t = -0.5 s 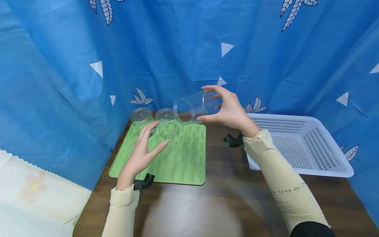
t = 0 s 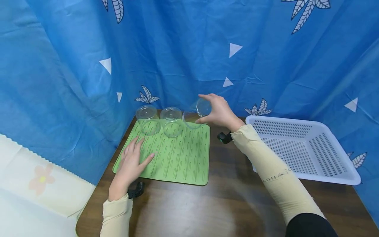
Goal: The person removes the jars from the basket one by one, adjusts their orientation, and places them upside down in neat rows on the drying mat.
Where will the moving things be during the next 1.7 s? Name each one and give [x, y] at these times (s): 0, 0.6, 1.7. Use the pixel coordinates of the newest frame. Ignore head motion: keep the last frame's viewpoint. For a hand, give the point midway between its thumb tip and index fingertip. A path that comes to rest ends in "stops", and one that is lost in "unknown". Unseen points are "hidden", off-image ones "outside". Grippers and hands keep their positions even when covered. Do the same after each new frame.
clear plastic jar: [197, 113] [194, 121] [193, 123]
left hand: [147, 148] [135, 162] unknown
right hand: [197, 108] [191, 115] [187, 119]

